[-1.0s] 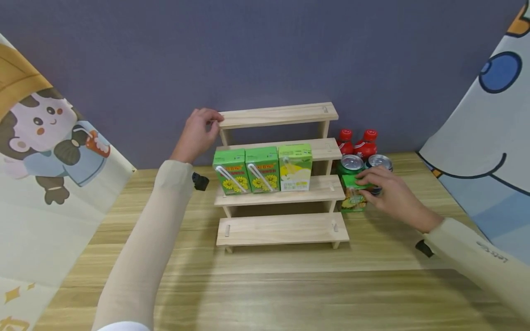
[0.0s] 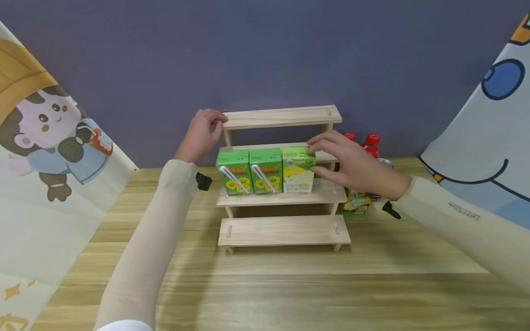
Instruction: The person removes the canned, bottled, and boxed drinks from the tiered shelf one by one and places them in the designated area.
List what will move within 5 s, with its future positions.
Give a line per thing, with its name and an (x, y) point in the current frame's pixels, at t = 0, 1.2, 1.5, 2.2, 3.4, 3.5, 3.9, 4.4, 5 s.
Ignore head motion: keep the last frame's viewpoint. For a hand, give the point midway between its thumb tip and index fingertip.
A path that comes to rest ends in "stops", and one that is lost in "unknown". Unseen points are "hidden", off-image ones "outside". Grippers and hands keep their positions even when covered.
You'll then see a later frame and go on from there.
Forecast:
yellow-green lemon drink carton: (298, 169) (322, 160) (353, 162) (412, 182) (388, 197) (386, 197) (384, 196) (384, 191) (384, 191)
right hand: (314, 164) (333, 153) (368, 154) (428, 174) (404, 196) (402, 195) (398, 194) (385, 178) (333, 167)

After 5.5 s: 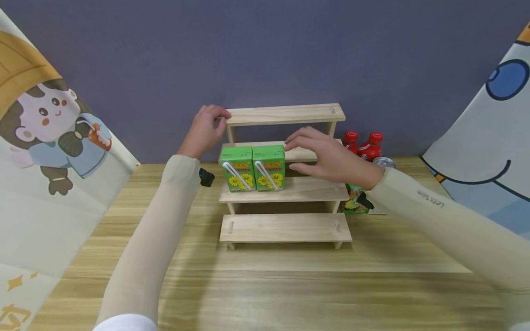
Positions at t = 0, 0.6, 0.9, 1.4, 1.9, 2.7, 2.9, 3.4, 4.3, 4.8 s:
green chrysanthemum tea carton with straw: (269, 168) (269, 168) (276, 169) (304, 162) (354, 170) (384, 215) (377, 218) (373, 214) (367, 205) (368, 204)
right hand: (291, 161) (274, 162) (282, 162) (315, 155) (371, 167) (396, 217) (388, 221) (386, 218) (375, 208) (380, 208)

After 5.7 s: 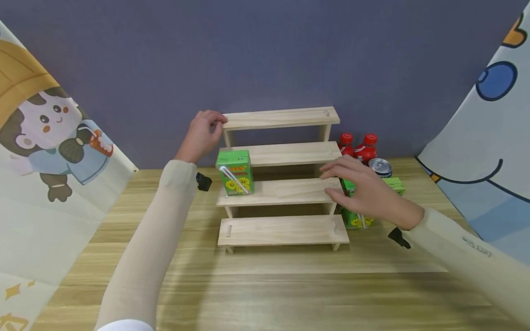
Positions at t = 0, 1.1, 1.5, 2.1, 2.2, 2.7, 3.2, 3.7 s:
green chrysanthemum tea carton with straw: (235, 173) (236, 173) (255, 165) (310, 166) (319, 170) (359, 191) (394, 231) (406, 229)
right hand: (326, 187) (237, 166) (258, 157) (317, 157) (327, 162) (370, 188) (406, 227) (422, 224)

